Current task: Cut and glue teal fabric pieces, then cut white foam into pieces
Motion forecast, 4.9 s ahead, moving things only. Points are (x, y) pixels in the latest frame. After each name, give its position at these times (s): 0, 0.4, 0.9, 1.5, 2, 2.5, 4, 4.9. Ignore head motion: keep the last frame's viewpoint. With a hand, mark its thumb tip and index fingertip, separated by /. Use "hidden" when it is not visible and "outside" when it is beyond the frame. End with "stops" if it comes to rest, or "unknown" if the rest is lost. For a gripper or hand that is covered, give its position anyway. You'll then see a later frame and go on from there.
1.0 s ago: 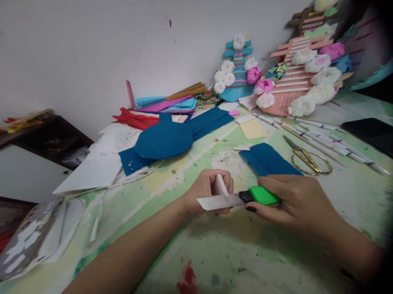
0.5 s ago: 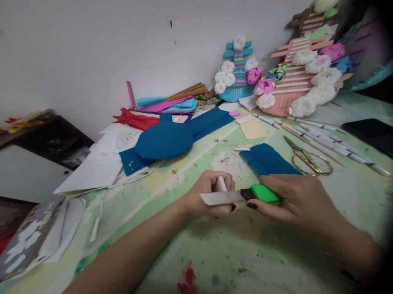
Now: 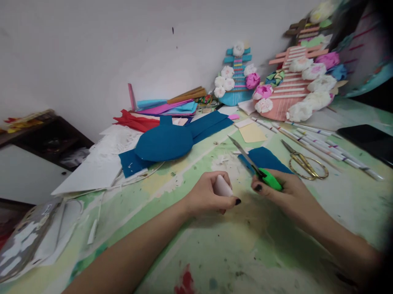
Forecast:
green utility knife: (268, 178) (262, 190) (274, 172) (238, 178) (228, 179) (229, 179) (220, 177) (223, 178)
small white foam piece: (223, 187) (234, 196) (218, 170) (207, 161) stops
left hand: (241, 204)/(226, 193) (252, 223)/(241, 203) (219, 174)/(215, 172) (204, 165)/(206, 168) (205, 166)/(208, 161) (205, 166)/(208, 161) (206, 165)/(207, 163) (205, 165)/(207, 164)
right hand: (250, 182)/(259, 189) (247, 203)/(252, 206) (258, 179)/(264, 187) (238, 188)/(231, 174) (234, 188)/(222, 165) (234, 189)/(222, 166) (236, 195)/(221, 166) (234, 193)/(222, 167)

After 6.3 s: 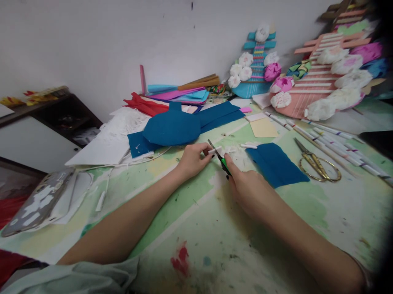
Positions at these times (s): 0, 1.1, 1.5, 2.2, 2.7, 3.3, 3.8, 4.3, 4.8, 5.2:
green utility knife: (227, 168) (227, 171) (228, 171) (238, 182) (254, 169) (252, 175) stops
gold scissors: (314, 161) (314, 161) (314, 161) (314, 161) (314, 161) (310, 157) (290, 157) (259, 179) (262, 177) (272, 168)
small white foam piece: (212, 151) (212, 150) (212, 151) (209, 151) (217, 149) (226, 155) stops
left hand: (211, 154)/(214, 155) (211, 154)/(213, 153) (210, 154)/(213, 154) (209, 153)/(210, 151) (218, 147)/(214, 146) (230, 155)/(222, 152) (226, 156)/(222, 151) stops
right hand: (233, 179)/(226, 155) (233, 180)/(226, 160) (234, 181)/(227, 161) (248, 198)/(235, 170) (250, 180)/(245, 162) (307, 162)/(314, 169) (280, 160)/(281, 148) (250, 185)/(246, 174) (252, 188)/(251, 171) (258, 175)/(264, 170)

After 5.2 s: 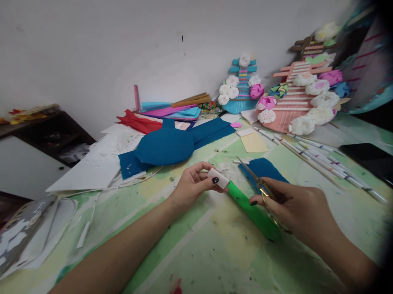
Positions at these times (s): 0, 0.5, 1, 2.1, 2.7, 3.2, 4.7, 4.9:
gold scissors: (263, 189) (255, 201) (255, 202) (250, 205) (258, 199) (254, 203) (259, 201) (259, 201)
small white foam piece: (219, 178) (218, 179) (219, 181) (228, 193) (225, 186) (227, 191) (218, 180) (217, 181)
left hand: (219, 178)/(216, 172) (221, 180)/(218, 174) (222, 183)/(219, 177) (230, 192)/(223, 184) (226, 186)/(219, 181) (229, 190)/(220, 185) (220, 180)/(214, 176) (219, 180)/(214, 177)
right hand: (251, 198)/(256, 190) (239, 213)/(250, 202) (240, 215)/(249, 205) (234, 212)/(249, 213) (239, 208)/(254, 205) (237, 213)/(252, 209) (243, 212)/(255, 206) (243, 210)/(252, 203)

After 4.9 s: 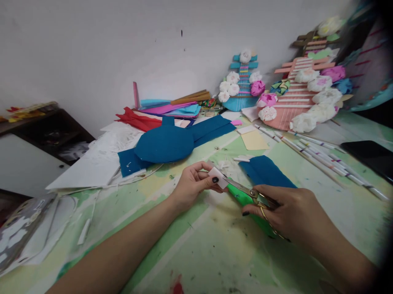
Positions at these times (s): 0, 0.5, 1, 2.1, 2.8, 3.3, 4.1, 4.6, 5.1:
green utility knife: (244, 199) (244, 199) (244, 199) (244, 199) (244, 199) (276, 169) (273, 184) stops
gold scissors: (260, 198) (267, 189) (261, 196) (259, 199) (299, 177) stops
small white foam piece: (218, 178) (215, 174) (223, 169) (221, 178) (211, 177) (216, 176) (219, 175) (232, 189) (236, 190)
small white foam piece: hidden hidden hidden hidden hidden hidden (227, 177) (233, 190) (237, 191)
left hand: (220, 178)/(214, 175) (218, 176)/(210, 171) (224, 175)/(220, 173) (233, 189)/(231, 184) (214, 184)/(209, 174) (219, 183)/(214, 172) (226, 183)/(223, 173) (230, 192)/(232, 188) (227, 193)/(237, 186)
right hand: (244, 208)/(253, 201) (250, 194)/(263, 195) (242, 197)/(259, 199) (242, 206)/(251, 202) (259, 184)/(262, 180) (270, 177)/(274, 166) (236, 192)/(231, 187) stops

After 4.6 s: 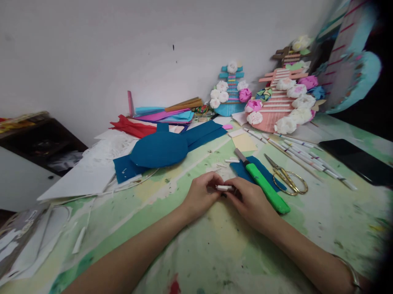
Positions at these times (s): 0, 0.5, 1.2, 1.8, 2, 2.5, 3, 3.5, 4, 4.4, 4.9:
small white foam piece: (223, 188) (227, 189) (220, 191) (221, 187) (222, 189) (222, 191) (224, 193) (224, 193) (229, 205) (229, 208) (231, 200)
small white foam piece: (225, 189) (229, 190) (222, 193) (224, 189) (224, 190) (225, 193) (225, 195) (225, 195) (230, 207) (230, 210) (232, 202)
left hand: (222, 192)/(223, 188) (219, 192)/(228, 185) (213, 191)/(216, 188) (219, 193)/(220, 184) (219, 192)/(220, 189) (217, 193)/(219, 191) (224, 197)/(225, 195) (228, 198)/(226, 194) (231, 210)/(236, 196) (231, 215)/(235, 199) (229, 203)/(233, 203)
right hand: (228, 191)/(222, 189) (229, 192)/(224, 188) (235, 188)/(226, 185) (229, 192)/(222, 186) (231, 193)/(224, 188) (231, 195)/(226, 191) (229, 200)/(225, 200) (228, 199)/(225, 200) (226, 215)/(223, 211) (228, 220)/(227, 216) (236, 200)/(227, 200)

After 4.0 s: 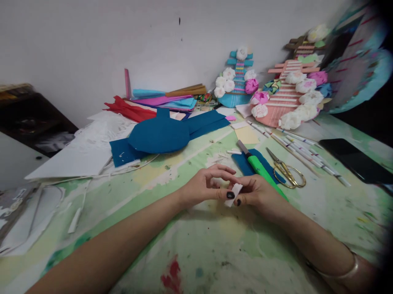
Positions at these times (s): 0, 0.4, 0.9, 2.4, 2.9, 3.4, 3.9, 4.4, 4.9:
small white foam piece: (233, 194) (233, 196) (233, 190) (230, 197) (229, 185) (226, 182) (218, 182) stops
small white foam piece: (235, 195) (234, 198) (234, 191) (231, 199) (230, 187) (227, 184) (219, 184) stops
left hand: (237, 198)/(241, 185) (237, 203)/(240, 188) (232, 191)/(235, 192) (232, 207)/(237, 200) (226, 192)/(229, 194) (224, 187)/(228, 184) (216, 186)/(220, 185) (219, 191)/(224, 180) (213, 182)/(217, 183)
right hand: (231, 202)/(227, 198) (233, 207)/(230, 203) (237, 189)/(229, 189) (225, 199)/(227, 202) (234, 185)/(233, 183) (233, 185)/(233, 183) (232, 181)/(220, 182) (229, 181)/(219, 182) (254, 174)/(263, 164)

